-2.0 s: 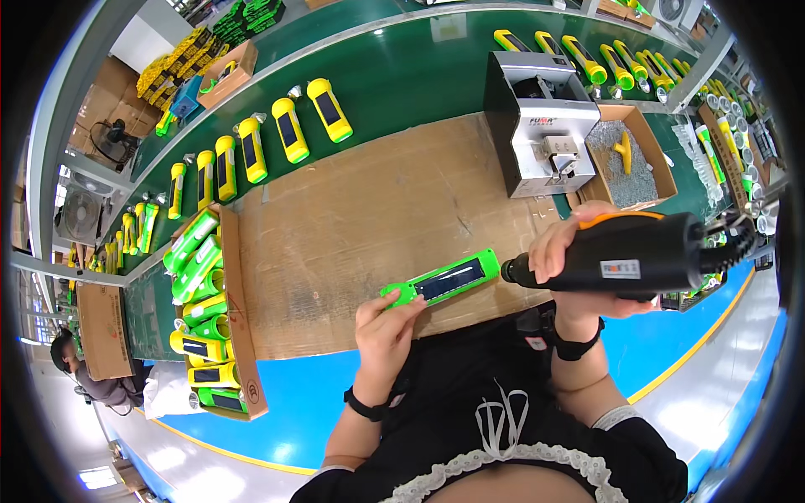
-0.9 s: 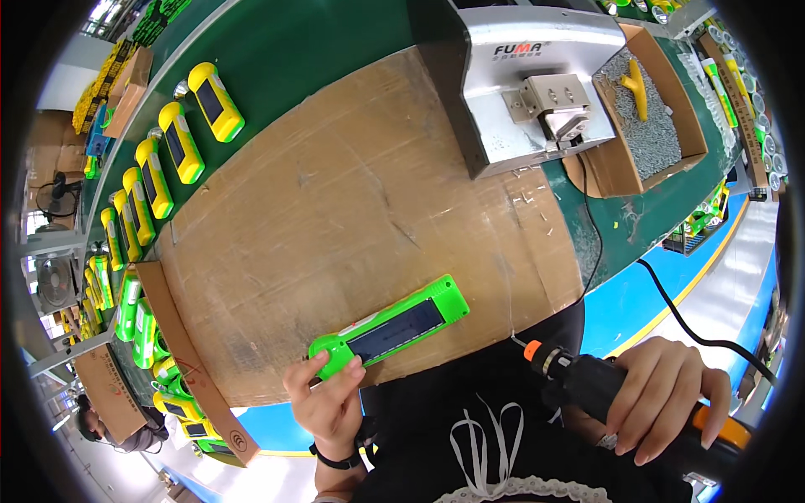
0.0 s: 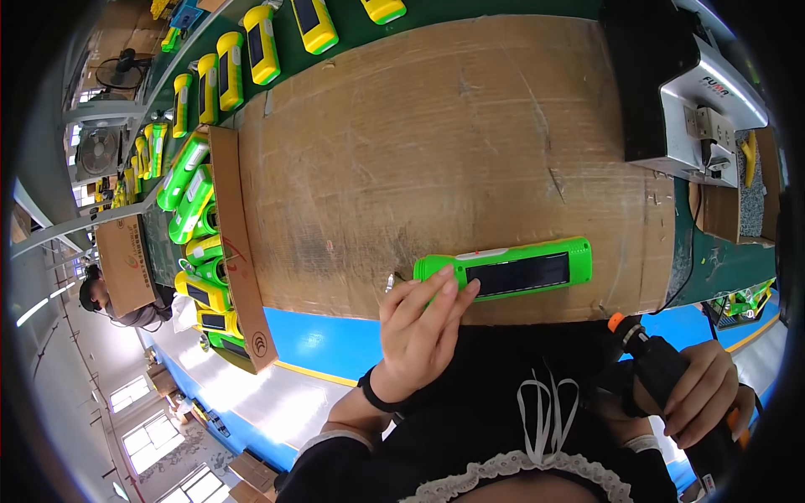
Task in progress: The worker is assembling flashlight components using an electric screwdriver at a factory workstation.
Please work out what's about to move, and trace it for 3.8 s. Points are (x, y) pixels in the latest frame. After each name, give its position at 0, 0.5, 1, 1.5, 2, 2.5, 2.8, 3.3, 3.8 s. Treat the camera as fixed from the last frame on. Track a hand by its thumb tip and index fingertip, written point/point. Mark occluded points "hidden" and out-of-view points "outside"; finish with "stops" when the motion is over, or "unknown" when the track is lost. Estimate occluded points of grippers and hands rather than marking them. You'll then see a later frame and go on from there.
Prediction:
black and orange electric screwdriver: (677, 396) (683, 407) (677, 395) (719, 439) hidden hidden hidden hidden hidden
green-faced solar flashlight: (506, 270) (520, 272) (513, 271) (472, 135) outside outside stops
yellow and green solar flashlight: (384, 8) (384, 8) (384, 8) (384, 8) (384, 8) (384, 8) (384, 8) (384, 8) outside
left hand: (451, 301)/(446, 275) (452, 298)/(426, 265) (438, 295)/(417, 271) (390, 130)/(380, 96) outside (644, 318)/(685, 288) (642, 336)/(649, 326) (696, 31)/(681, 8) outside
right hand: (708, 432)/(725, 429) (707, 446)/(732, 432) (704, 429)/(730, 422) (717, 448)/(734, 425) unknown

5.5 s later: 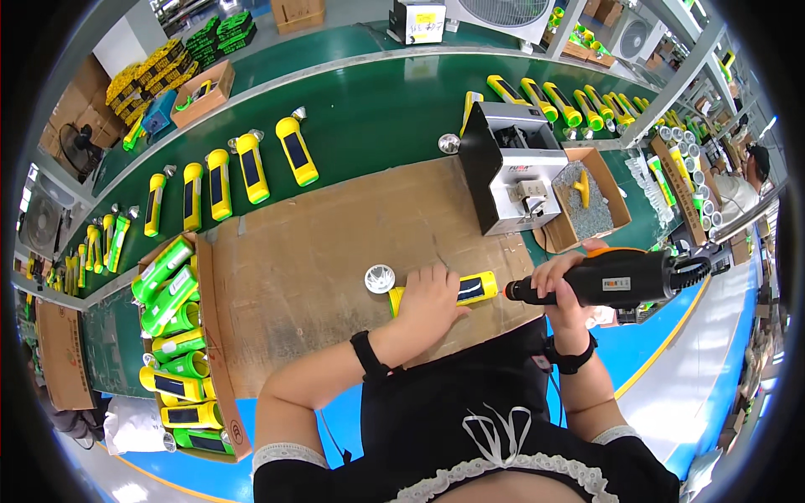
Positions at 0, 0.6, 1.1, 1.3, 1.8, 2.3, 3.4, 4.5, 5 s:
black and orange electric screwdriver: (604, 279) (533, 254) (566, 264) (437, 305) (453, 324) (461, 284) (476, 301) (655, 266) (606, 283)
yellow and green solar flashlight: (450, 292) (443, 296) (410, 298) (405, 305) (417, 303) (412, 303) (412, 304) (441, 304) (439, 306)
yellow and green solar flashlight: (507, 92) (507, 92) (507, 92) (507, 92) (524, 102) (687, 133) (505, 108) (517, 97) (517, 97)
left hand: (464, 311)/(449, 283) (454, 315)/(438, 289) (473, 301)/(466, 268) (477, 310)/(471, 295) (479, 308)/(476, 299) (480, 302)/(475, 288) (480, 307)/(476, 289) (487, 306)/(482, 274) (480, 306)/(477, 274)
right hand: (556, 282)/(584, 237) (494, 276)/(512, 241) (574, 343)/(590, 279) (593, 156)/(590, 157) (524, 113)/(534, 101) (674, 180)/(720, 187) (508, 123)/(528, 109) (648, 277)/(669, 204) (604, 319)/(633, 257)

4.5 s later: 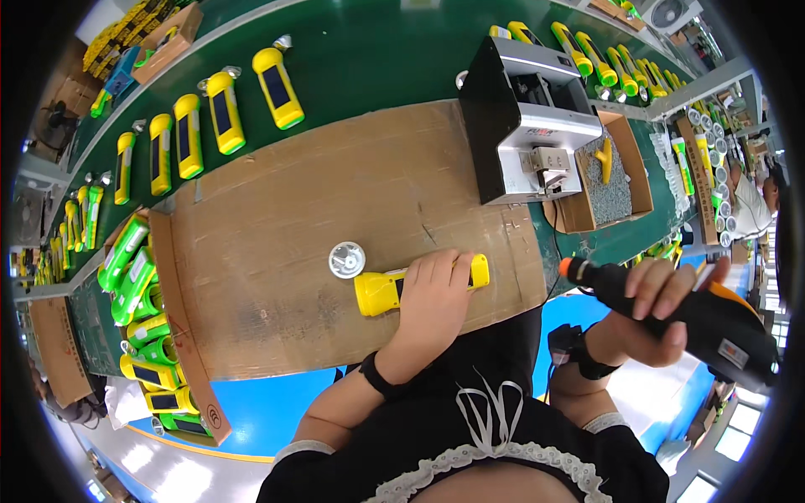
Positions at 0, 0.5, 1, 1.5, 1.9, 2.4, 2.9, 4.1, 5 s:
black and orange electric screwdriver: (686, 317) (624, 322) (610, 319) (594, 317) (578, 314) (615, 302) (610, 288) (610, 307) (671, 187)
yellow and green solar flashlight: (419, 284) (415, 289) (414, 292) (416, 290) (425, 293) (422, 282) (422, 282) (442, 252) (423, 287)
left hand: (474, 289)/(471, 254) (466, 290)/(465, 253) (474, 295)/(469, 258) (478, 293)/(475, 262) (482, 294)/(478, 260) (542, 340)/(553, 277) (615, 326)/(630, 251) (455, 263)/(463, 232) (442, 294)/(443, 256)
right hand: (676, 333)/(721, 240) (610, 369)/(667, 305) (598, 362)/(647, 312) (568, 360)/(619, 305) (544, 348)/(591, 295) (564, 321)/(593, 246) (550, 302)/(578, 247) (555, 330)/(590, 270) (656, 208)/(689, 165)

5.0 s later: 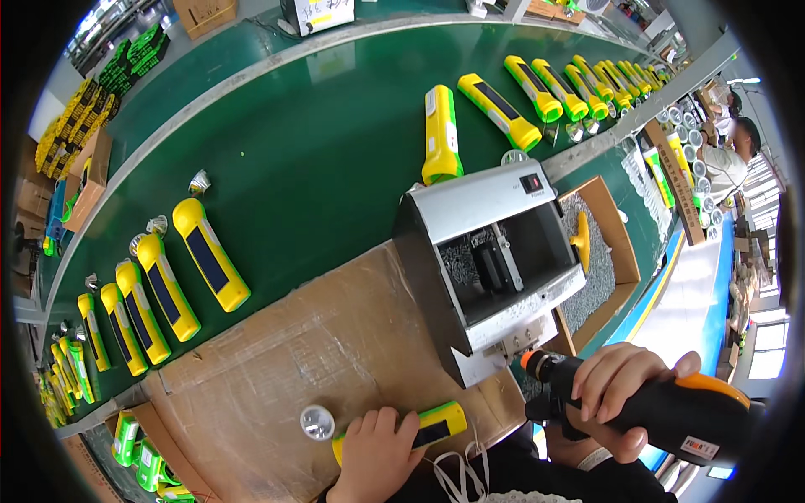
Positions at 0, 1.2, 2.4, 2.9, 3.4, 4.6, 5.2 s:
black and orange electric screwdriver: (654, 405) (537, 486) (652, 415) (628, 468) outside outside outside
yellow and green solar flashlight: (402, 433) (409, 427) (426, 419) (410, 420) (406, 419) (408, 417) (419, 422)
left hand: (421, 447)/(413, 417) (421, 436)/(411, 418) (437, 440)/(426, 412) (435, 435)/(433, 406) (387, 438)/(380, 418) (410, 441)/(384, 419) (412, 451)/(403, 443)
right hand: (625, 442)/(689, 355) (503, 493)/(538, 454) (649, 433)/(670, 347) (625, 497)/(679, 393) outside outside outside

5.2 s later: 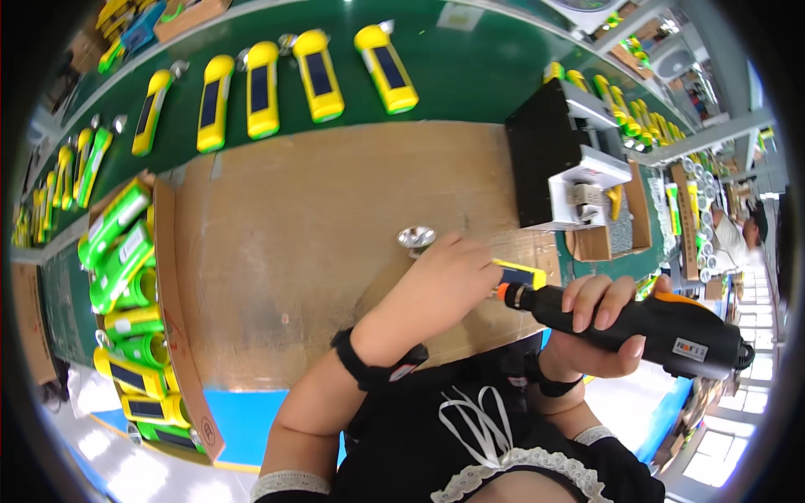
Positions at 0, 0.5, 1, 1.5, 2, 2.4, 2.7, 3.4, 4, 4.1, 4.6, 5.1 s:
black and orange electric screwdriver: (629, 327) (695, 255) (673, 186) (657, 330) (629, 332) (616, 324) (605, 315) (683, 233) (663, 292) (648, 300) (607, 266) (568, 209)
yellow and green solar flashlight: (497, 270) (495, 278) (495, 278) (492, 276) (493, 281) (489, 281) (485, 282) (500, 281) (498, 290) (488, 290) (492, 294) (488, 285)
left hand: (486, 297)/(489, 277) (588, 136)/(585, 131) (504, 262)/(502, 202) (473, 295)/(478, 256) (477, 298)/(483, 262) (473, 295)/(481, 263) (473, 295)/(478, 264) (462, 293)/(462, 259) (465, 295)/(464, 262) (463, 294)/(462, 262) (465, 297)/(466, 263) (456, 287)/(454, 252)
right hand: (644, 356)/(668, 269) (692, 248)/(700, 214) (642, 183)/(658, 154) (640, 341)/(653, 259) (606, 347)/(627, 263) (566, 340)/(591, 264) (549, 327)/(574, 263) (667, 216)/(669, 204) (636, 290)/(658, 234) (603, 304)/(637, 248) (552, 273)/(583, 221) (500, 243)/(530, 191)

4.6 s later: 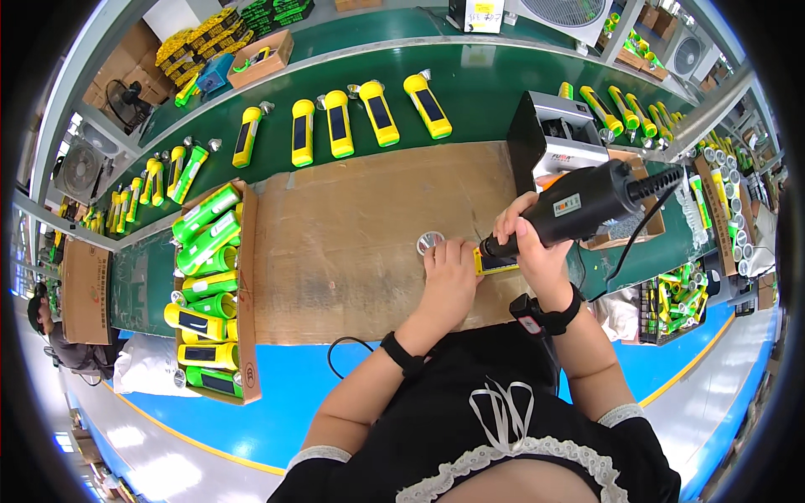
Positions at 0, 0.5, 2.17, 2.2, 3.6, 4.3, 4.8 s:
black and orange electric screwdriver: (563, 211) (529, 177) (636, 274) (638, 277) (645, 282) (616, 268) (603, 264)
yellow and green solar flashlight: (488, 259) (486, 254) (443, 96) stops
yellow and green solar flashlight: (428, 106) (428, 106) (366, 106) (375, 109) (308, 247) stops
yellow and green solar flashlight: (379, 113) (379, 113) (344, 88) (353, 89) (466, 259) (466, 262) (466, 267)
left hand: (479, 277)/(474, 243) (473, 271)/(465, 237) (387, 122)/(354, 103) (386, 127)/(352, 105) (484, 250)/(479, 248) (488, 253)/(481, 250) (485, 257)/(481, 254)
right hand: (513, 220)/(534, 179) (478, 208)/(494, 168) (603, 274)/(628, 239) (604, 272)/(629, 237) (626, 298)/(644, 231) (596, 286)/(620, 224) (556, 271)/(586, 224)

